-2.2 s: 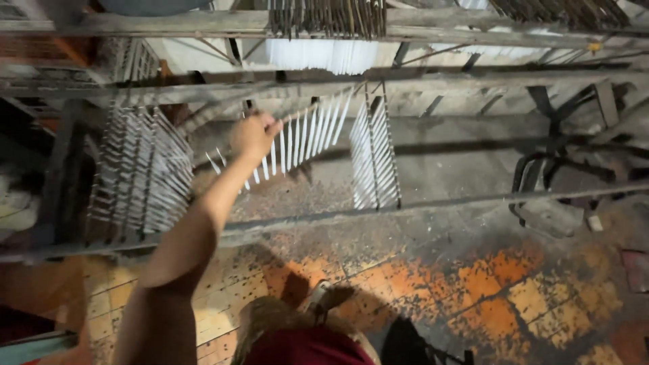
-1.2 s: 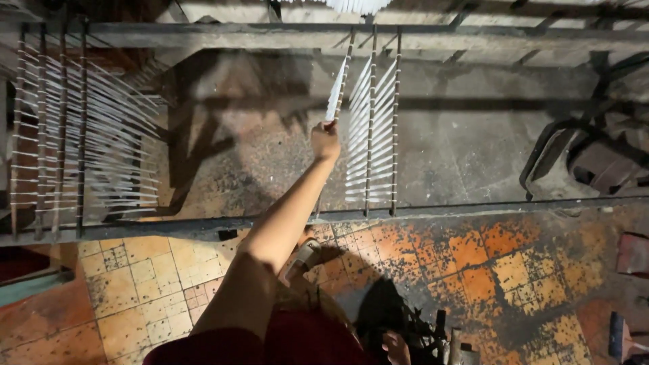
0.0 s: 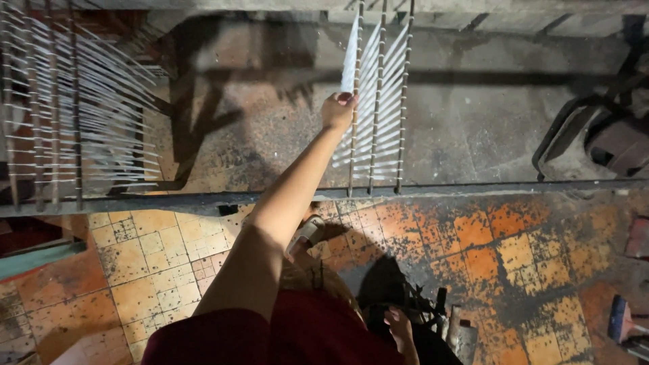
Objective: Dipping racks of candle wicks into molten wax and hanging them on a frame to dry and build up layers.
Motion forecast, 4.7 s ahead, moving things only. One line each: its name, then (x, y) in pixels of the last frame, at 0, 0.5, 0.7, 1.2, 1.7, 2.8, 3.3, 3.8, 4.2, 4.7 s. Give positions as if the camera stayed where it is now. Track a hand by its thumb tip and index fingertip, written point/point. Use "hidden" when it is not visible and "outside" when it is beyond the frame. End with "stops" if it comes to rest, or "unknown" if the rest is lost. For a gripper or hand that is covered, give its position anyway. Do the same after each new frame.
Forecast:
wooden rod with wax-coated wicks: (83, 107) (83, 107) (83, 107) (84, 97) (116, 100) outside outside outside outside outside
left hand: (356, 96)/(352, 98) (320, 203)/(330, 186) (252, 171)/(253, 150) (87, 124)/(89, 129) (139, 110)/(138, 113) outside outside outside outside outside
right hand: (386, 309)/(387, 307) (354, 214)/(338, 208) (289, 178)/(263, 180) (179, 267)/(191, 191) (215, 229)/(229, 205) outside outside outside outside outside

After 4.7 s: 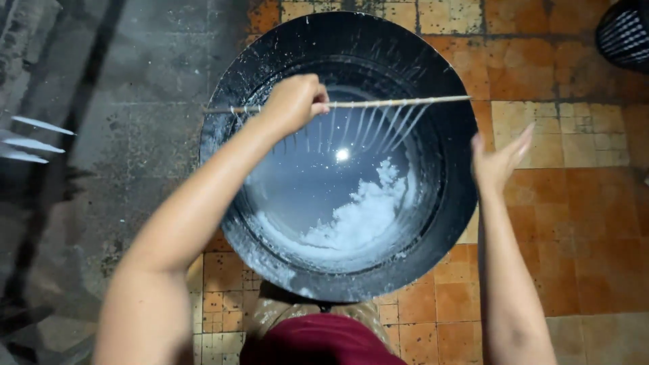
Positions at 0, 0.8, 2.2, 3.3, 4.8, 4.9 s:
wooden rod with wax-coated wicks: (337, 115) (333, 158) (335, 159) (338, 173) (337, 161) (338, 160)
left hand: (329, 110)/(323, 107) (328, 172)/(329, 169) (328, 157)/(324, 153) (343, 160)/(333, 154) (327, 175)/(329, 173) (333, 171)/(331, 169)
right hand: (483, 135)/(535, 124) (481, 156)/(506, 144) (423, 143)/(431, 119) (458, 149)/(500, 112) (477, 194)/(497, 184) (477, 194)/(496, 183)

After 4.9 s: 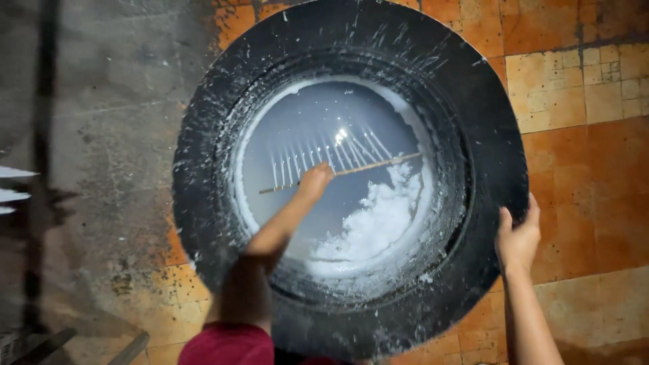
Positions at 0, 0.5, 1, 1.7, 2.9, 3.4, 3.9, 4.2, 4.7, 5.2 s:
wooden rod with wax-coated wicks: (337, 166) (337, 167) (369, 262) (377, 334) outside outside outside outside (335, 177) (329, 148)
left hand: (333, 175)/(330, 173) (332, 171)/(324, 170) (363, 257)/(347, 251) (369, 325)/(349, 326) outside outside outside outside (326, 177)/(315, 173) (313, 163)/(323, 156)
right hand: (507, 209)/(529, 192) (492, 188)/(524, 173) (438, 241)/(441, 221) (393, 220)/(394, 199) (381, 239)/(379, 211) (396, 250)/(395, 235) (390, 223)/(391, 221) (380, 226)/(384, 229) (401, 317)/(422, 324) (419, 272)/(434, 296)

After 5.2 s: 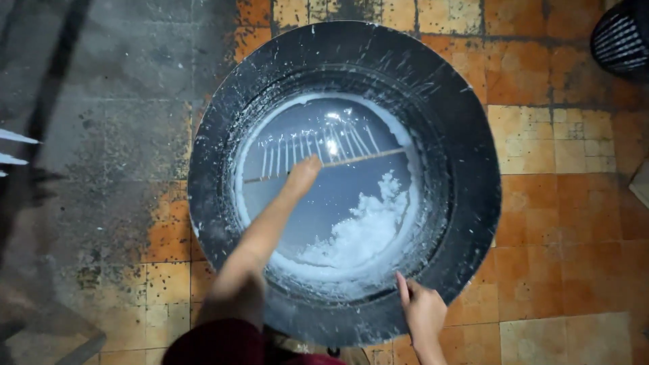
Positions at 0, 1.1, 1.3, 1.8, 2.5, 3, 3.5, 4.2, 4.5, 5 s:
wooden rod with wax-coated wicks: (324, 159) (332, 182) (333, 177) (335, 195) (329, 225) (353, 217) (335, 160) (328, 144) (323, 140) (328, 143)
left hand: (308, 171)/(318, 166) (328, 190)/(325, 190) (326, 180)/(322, 178) (327, 190)/(320, 180) (330, 204)/(321, 192) (352, 199)/(342, 192) (330, 160)/(321, 157) (319, 141)/(317, 141) (312, 138)/(315, 138) (317, 140)/(314, 140)
right hand: (397, 277)/(409, 302) (413, 286)/(411, 260) (400, 279)/(411, 251) (444, 208)/(458, 185) (458, 210)/(449, 200) (469, 268)/(556, 246) (398, 271)/(405, 251) (416, 272)/(424, 260) (414, 279)/(418, 281) (419, 277)/(420, 271)

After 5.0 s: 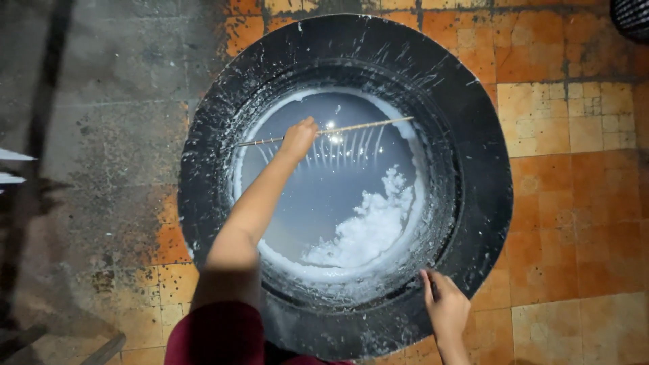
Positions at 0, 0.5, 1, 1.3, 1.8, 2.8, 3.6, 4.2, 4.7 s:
wooden rod with wax-coated wicks: (327, 138) (330, 113) (338, 144) (352, 198) (371, 208) (340, 134) (330, 172) (333, 148) (350, 154)
left hand: (315, 136)/(312, 136) (322, 112)/(314, 109) (326, 101)/(315, 104) (344, 155)/(333, 168) (321, 185)/(301, 162) (326, 137)/(322, 131) (317, 182)/(324, 178) (325, 149)/(321, 147) (342, 147)/(329, 141)
right hand: (426, 278)/(427, 272) (405, 263)/(428, 225) (447, 147)/(453, 103) (490, 192)/(478, 165) (520, 204)/(507, 180) (434, 246)/(443, 254) (445, 256)/(439, 245) (433, 246)/(438, 232) (430, 228)/(436, 213)

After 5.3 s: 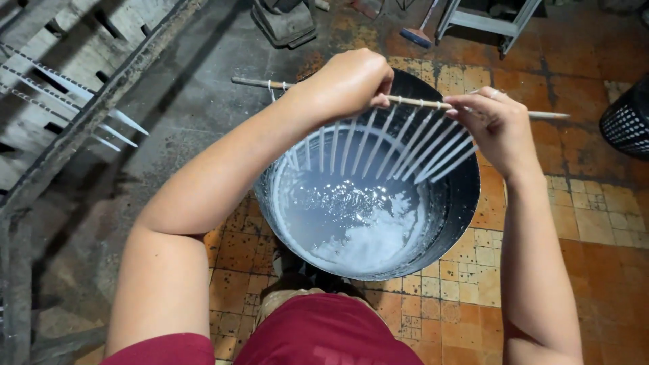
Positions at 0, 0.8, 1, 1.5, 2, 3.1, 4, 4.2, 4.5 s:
wooden rod with wax-coated wicks: (385, 122) (386, 137) (387, 142) (384, 152) (361, 154) (353, 179) (377, 123) stops
left hand: (389, 109)/(380, 103) (301, 120)/(298, 110) (334, 132)/(332, 103) (383, 148)/(375, 138) (354, 151)/(352, 150) (347, 185)/(345, 184) (372, 118)/(365, 114) (376, 110)/(368, 107) (378, 111)/(368, 107)
right hand: (452, 116)/(447, 101) (469, 131)/(464, 121) (464, 136)/(459, 126) (433, 149)/(430, 129) (473, 215)/(503, 213) (474, 214)/(493, 209) (497, 134)/(522, 116) (484, 115)/(487, 98) (493, 115)/(491, 105)

